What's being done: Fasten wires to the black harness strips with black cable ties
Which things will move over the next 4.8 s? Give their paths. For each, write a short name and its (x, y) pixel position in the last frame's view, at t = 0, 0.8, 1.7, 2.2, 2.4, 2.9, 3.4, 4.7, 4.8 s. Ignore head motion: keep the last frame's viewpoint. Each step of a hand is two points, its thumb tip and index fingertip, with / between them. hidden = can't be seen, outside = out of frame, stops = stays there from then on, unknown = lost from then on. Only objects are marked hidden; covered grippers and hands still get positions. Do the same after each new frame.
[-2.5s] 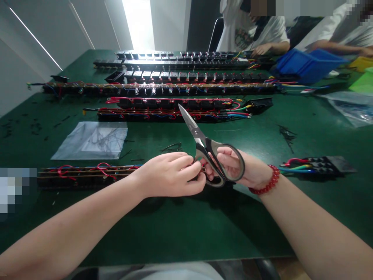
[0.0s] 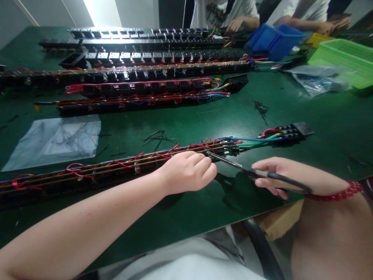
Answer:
grey-handled scissors: (255, 173) (258, 152) (210, 126) stops
single black cable tie: hidden hidden hidden hidden (217, 124) (225, 125) (232, 125) (230, 132) (229, 133)
left hand: (214, 167)/(207, 169) (165, 125)/(167, 126) (167, 138)/(164, 142) (177, 131)/(177, 136) (209, 122)/(209, 128) (218, 126)/(220, 129) (231, 138)/(223, 137) (217, 141)/(208, 146) (215, 140)/(208, 146)
right hand: (250, 188)/(263, 182) (246, 164)/(254, 160) (223, 125)/(216, 122) (223, 124)/(218, 121) (224, 131)/(219, 124) (229, 126)/(228, 122) (234, 117)/(234, 116) (234, 123)/(237, 120) (233, 125)/(236, 121)

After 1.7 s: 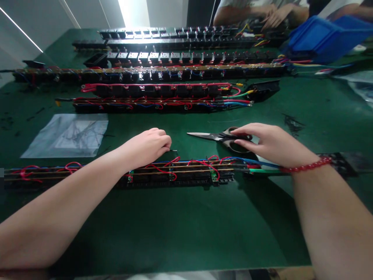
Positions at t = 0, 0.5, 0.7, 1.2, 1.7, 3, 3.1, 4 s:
single black cable tie: hidden hidden (227, 141) (237, 143) (246, 145) (240, 156) (239, 156) (232, 167)
left hand: (169, 147)/(166, 150) (179, 142)/(179, 147) (217, 137)/(217, 143) (229, 142)/(230, 146) (242, 160)/(234, 156) (225, 161)/(213, 163) (222, 158)/(214, 163) (220, 158)/(216, 160)
right hand: (236, 141)/(228, 135) (234, 141)/(229, 137) (234, 152)/(230, 141) (240, 147)/(241, 140) (249, 137)/(251, 134) (248, 146)/(252, 142) (245, 147)/(250, 143) (235, 170)/(237, 168)

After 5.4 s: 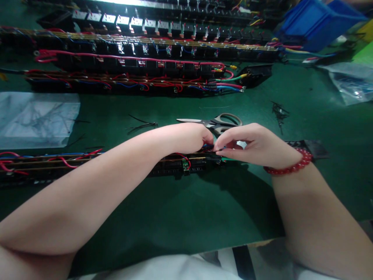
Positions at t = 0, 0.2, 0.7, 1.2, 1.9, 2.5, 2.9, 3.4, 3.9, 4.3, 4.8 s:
single black cable tie: (214, 149) (213, 150) (214, 148) (213, 146) (213, 148) (211, 148) (212, 147) (212, 144) (215, 142) stops
left hand: (201, 142)/(211, 150) (201, 142)/(206, 149) (203, 142)/(203, 148) (202, 145)/(202, 148) (213, 141)/(204, 148) (209, 140)/(202, 147) (211, 142)/(202, 144) (209, 142)/(205, 142) (209, 144)/(208, 142) (208, 146)/(210, 147) (211, 144)/(210, 147)
right hand: (218, 152)/(216, 152) (219, 153)/(216, 152) (218, 152)/(218, 151) (217, 149)/(218, 149) (218, 154)/(216, 153) (217, 154)/(215, 154) (216, 152)/(216, 153) (215, 150)/(216, 149) (217, 142)/(219, 143) (216, 141)/(219, 141) (215, 144)/(218, 141)

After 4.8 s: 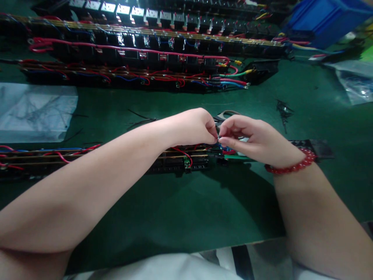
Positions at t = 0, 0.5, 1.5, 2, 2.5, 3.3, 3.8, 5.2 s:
left hand: (214, 141)/(213, 144) (214, 141)/(214, 144) (209, 139)/(214, 134) (209, 139)/(214, 133) (210, 140)/(214, 134) (210, 139)/(214, 134) (211, 141)/(214, 135) (212, 143)/(216, 141)

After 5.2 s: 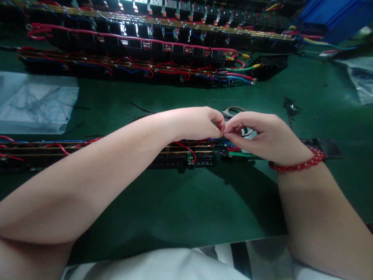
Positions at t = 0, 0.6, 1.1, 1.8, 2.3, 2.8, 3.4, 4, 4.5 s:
left hand: (216, 139)/(221, 138) (216, 138)/(221, 138) (217, 137)/(220, 139) (222, 137)/(219, 137) (221, 137)/(220, 137) (219, 138)/(218, 139) (217, 138)/(217, 139) (218, 133)/(220, 133) (218, 130)/(218, 130)
right hand: (225, 135)/(224, 136) (224, 133)/(227, 135) (223, 133)/(227, 134) (225, 134)/(223, 134) (226, 133)/(223, 134) (227, 132)/(228, 135) (248, 125)/(247, 136) (235, 132)/(234, 143) (235, 132)/(233, 143)

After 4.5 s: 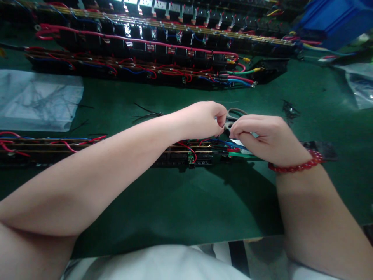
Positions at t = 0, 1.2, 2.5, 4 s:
right hand: (235, 133)/(233, 144) (238, 131)/(234, 143) (237, 131)/(232, 143) (229, 136)/(224, 140)

